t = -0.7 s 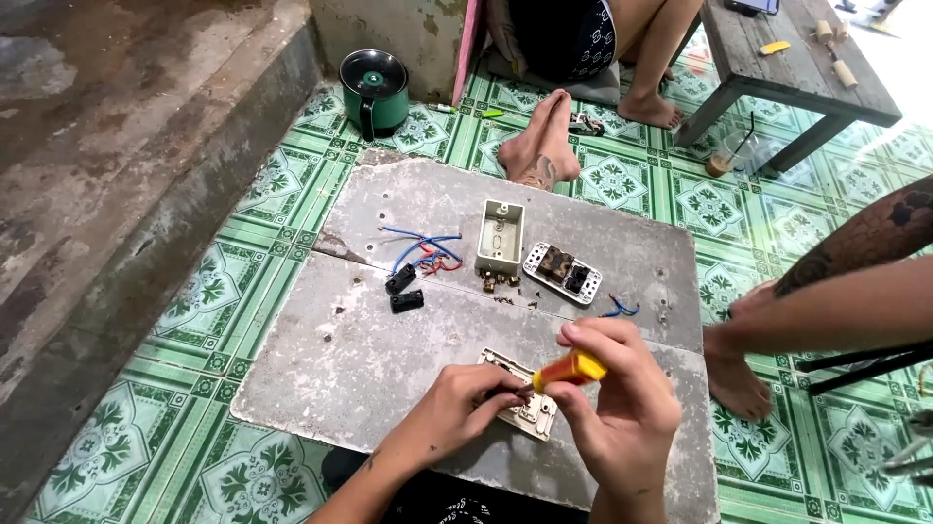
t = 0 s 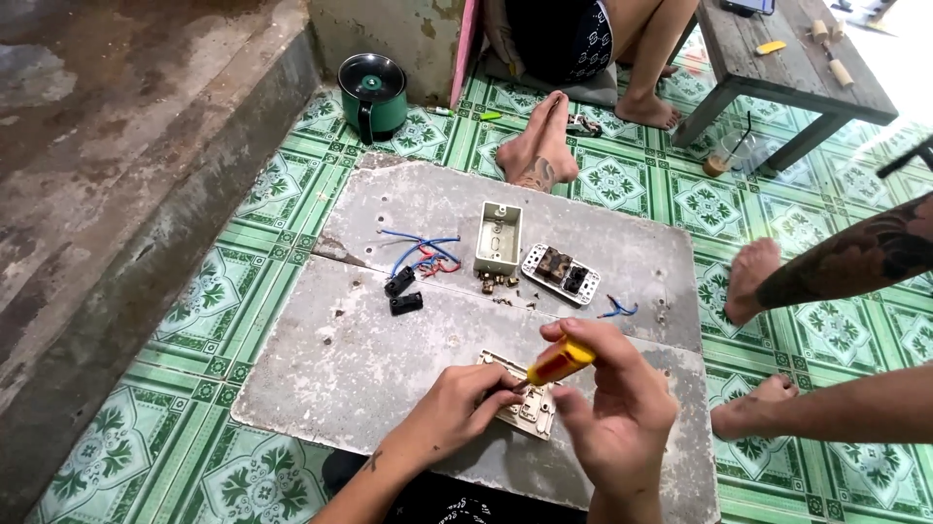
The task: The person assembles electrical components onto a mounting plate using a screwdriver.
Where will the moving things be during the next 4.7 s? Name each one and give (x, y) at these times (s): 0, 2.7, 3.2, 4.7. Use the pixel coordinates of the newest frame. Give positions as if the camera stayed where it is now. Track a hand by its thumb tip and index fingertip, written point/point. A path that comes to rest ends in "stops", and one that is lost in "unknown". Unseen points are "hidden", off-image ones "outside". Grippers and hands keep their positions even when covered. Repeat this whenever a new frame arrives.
yellow and red screwdriver: (551, 365) (570, 354) (562, 367) (569, 355)
cream mounting plate: (520, 396) (552, 408) (525, 397) (527, 391)
left hand: (517, 396)/(516, 399) (543, 405)/(528, 415) (528, 396)/(535, 383) (526, 430)/(526, 379)
right hand: (555, 388)/(567, 328) (574, 362)/(593, 317) (557, 385)/(595, 317) (571, 365)/(594, 312)

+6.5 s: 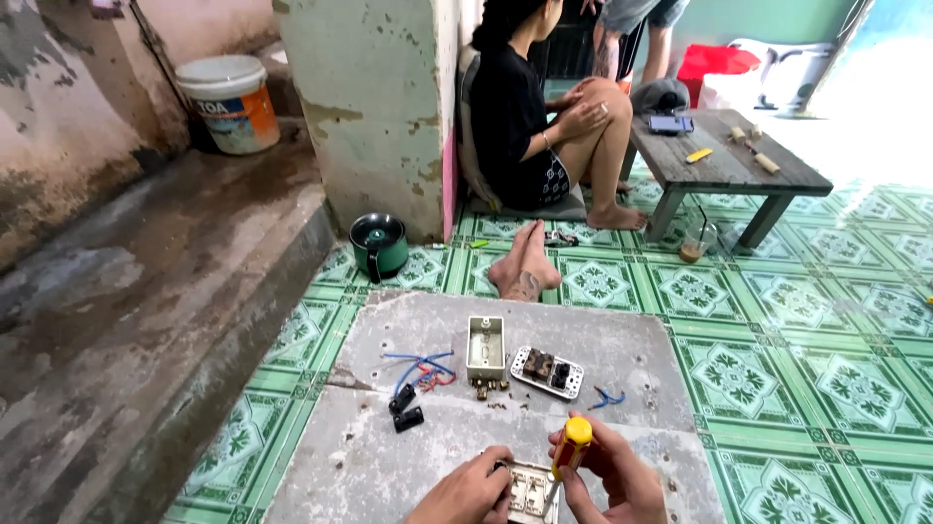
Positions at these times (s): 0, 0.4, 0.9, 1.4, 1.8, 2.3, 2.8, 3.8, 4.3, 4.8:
yellow and red screwdriver: (564, 460) (567, 453) (564, 449) (567, 457) (568, 461) (576, 466) (589, 444) (543, 434) (529, 433) (505, 417)
left hand: (505, 494)/(502, 493) (511, 497)/(511, 487) (511, 468)/(514, 468) (531, 491)/(507, 483) (528, 497)/(503, 484) (517, 421)/(497, 418) (513, 480)/(524, 453) (516, 514)/(509, 466) (514, 516)/(508, 465) (509, 512)/(504, 461)
right hand: (559, 471)/(574, 414) (555, 460)/(571, 415) (555, 462)/(570, 410) (556, 464)/(571, 416) (562, 472)/(578, 419) (577, 474)/(589, 423) (593, 454)/(617, 409) (547, 445)/(565, 399) (530, 456)/(570, 407) (482, 414)/(497, 390)

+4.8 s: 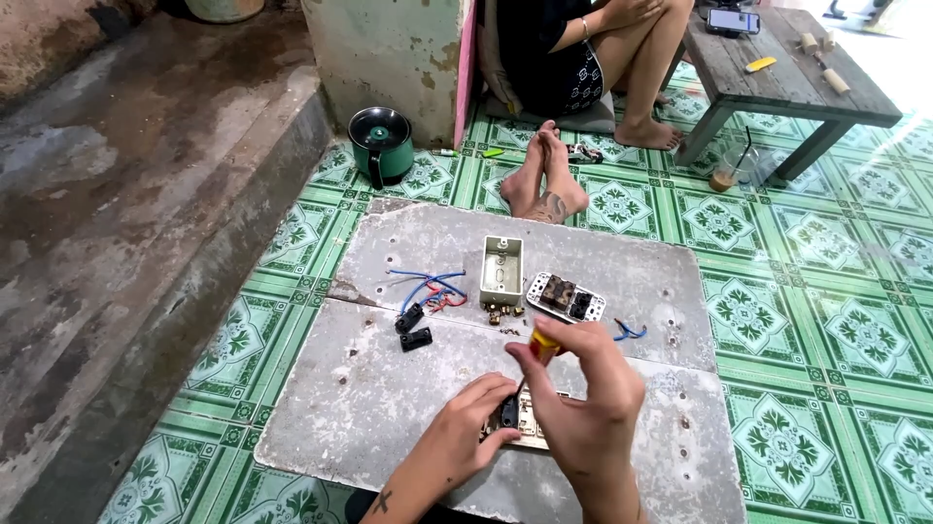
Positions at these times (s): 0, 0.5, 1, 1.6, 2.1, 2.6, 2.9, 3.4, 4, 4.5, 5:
yellow and red screwdriver: (541, 351) (538, 339) (560, 347) (564, 352) (567, 354) (556, 353) (561, 356) (558, 349) (566, 355) (560, 345) (538, 339)
left hand: (521, 434)/(518, 385) (515, 435)/(516, 384) (514, 433)/(517, 384) (515, 433)/(518, 387) (516, 433)/(520, 387) (519, 434)/(522, 382) (517, 434)/(522, 383) (532, 391)/(543, 376) (537, 394)/(538, 370) (535, 387)/(527, 373) (534, 385)/(531, 382)
right hand: (513, 345)/(535, 321) (516, 332)/(530, 301) (551, 330)/(572, 300) (585, 349)/(593, 305) (589, 352)/(588, 304) (557, 352)/(566, 316) (587, 354)/(573, 313) (561, 356)/(574, 309) (534, 351)/(577, 292) (524, 348)/(570, 281) (515, 355)/(550, 296)

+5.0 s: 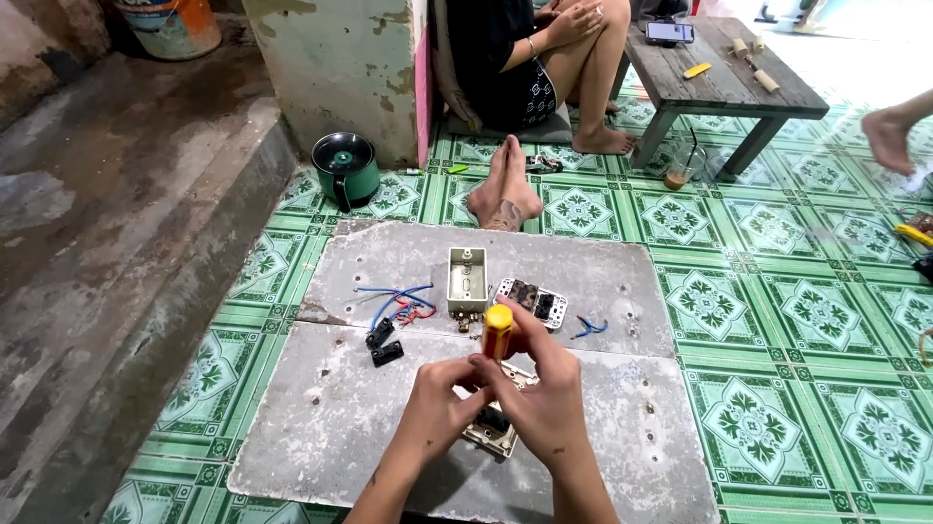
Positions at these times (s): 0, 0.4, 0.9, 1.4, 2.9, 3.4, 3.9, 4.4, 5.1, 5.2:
yellow and red screwdriver: (493, 342) (512, 344) (539, 348) (562, 342) (547, 332) (544, 341) (548, 354) (541, 350) (622, 395) (622, 395)
black switch module: (493, 419) (494, 417) (489, 410) (468, 417) hidden hidden hidden (464, 344) (474, 359) (474, 359)
left hand: (499, 388)/(497, 385) (510, 433)/(490, 383) (496, 431)/(488, 385) (476, 432)/(480, 405) (501, 356)/(494, 348) (503, 370)/(501, 365) (500, 364)/(498, 362) (457, 312)/(486, 327) (466, 308)/(498, 342) (466, 308)/(498, 339)
right hand: (473, 359)/(500, 300) (507, 353)/(511, 295) (534, 356)/(544, 300) (559, 351)/(582, 293) (542, 351)/(526, 306) (550, 358)/(529, 324) (547, 368)/(534, 336) (517, 362)/(510, 334) (488, 372)/(492, 360) (490, 372)/(493, 359)

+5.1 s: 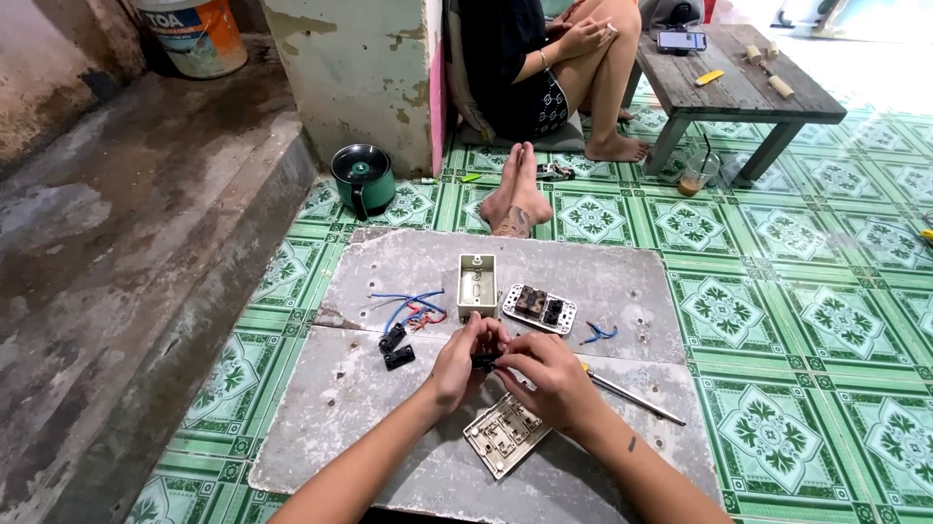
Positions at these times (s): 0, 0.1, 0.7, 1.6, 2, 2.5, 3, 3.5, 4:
black switch module: (483, 361) (483, 361) (483, 353) (472, 368) (467, 374) hidden hidden hidden hidden
small brass terminal: hidden hidden hidden (478, 381) (482, 378) (493, 372) (495, 368) (499, 371) (501, 375)
left hand: (475, 312)/(506, 345) (476, 312)/(507, 342) (477, 308)/(500, 336) (473, 360)/(473, 362) (476, 385)/(487, 376) (492, 378)/(489, 374) (497, 372)/(496, 370) stops
right hand: (497, 373)/(500, 362) (499, 374)/(501, 361) (511, 367)/(503, 365) (515, 403)/(518, 403) (518, 384)/(505, 373) (515, 379)/(502, 369) (519, 378)/(507, 359) (516, 380)/(509, 357) (512, 387)/(518, 373)

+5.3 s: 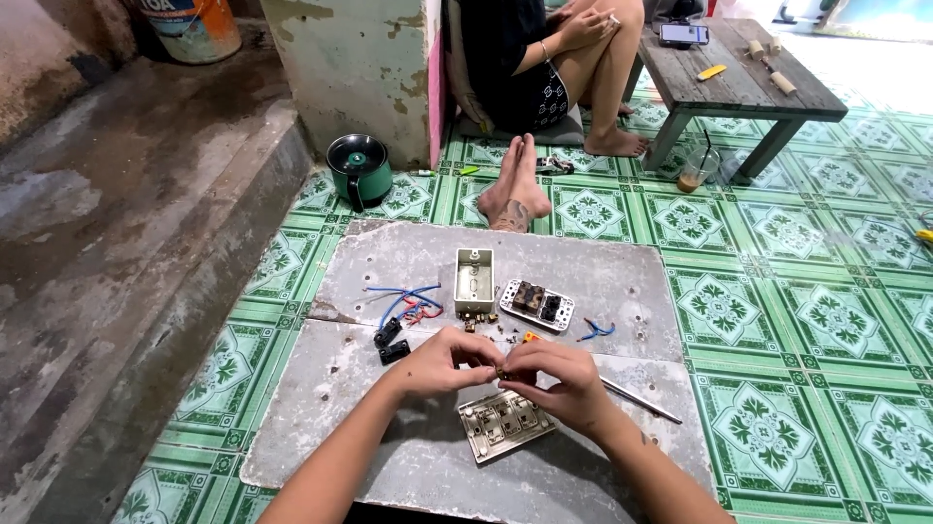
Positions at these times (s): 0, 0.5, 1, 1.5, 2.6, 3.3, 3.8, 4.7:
yellow and red screwdriver: (605, 383) (605, 383) (605, 383) (605, 383) (560, 360) (561, 365) (584, 372) (584, 372)
cream mounting plate: (504, 422) (504, 422) (504, 422) (504, 422) (504, 422) (504, 422) (504, 419) (492, 389)
black switch module: (386, 332) (386, 332) (386, 332) (386, 332) (386, 332) (386, 329) (389, 331) (468, 436)
small brass terminal: (500, 373) (502, 365) (495, 352) hidden (475, 343) stops
left hand: (494, 371)/(506, 370) (498, 367)/(515, 364) (491, 353)/(505, 346) (474, 348)/(483, 340) (435, 346)/(446, 348) (371, 339)/(375, 320) (370, 347)/(392, 317) (481, 448)/(464, 438)
right hand: (499, 378)/(501, 372) (503, 369)/(507, 363) (510, 362)/(507, 344) (506, 355)/(502, 341) (552, 371)/(537, 345) (545, 372)/(536, 352) (518, 444)/(494, 397) (500, 420)/(490, 378)

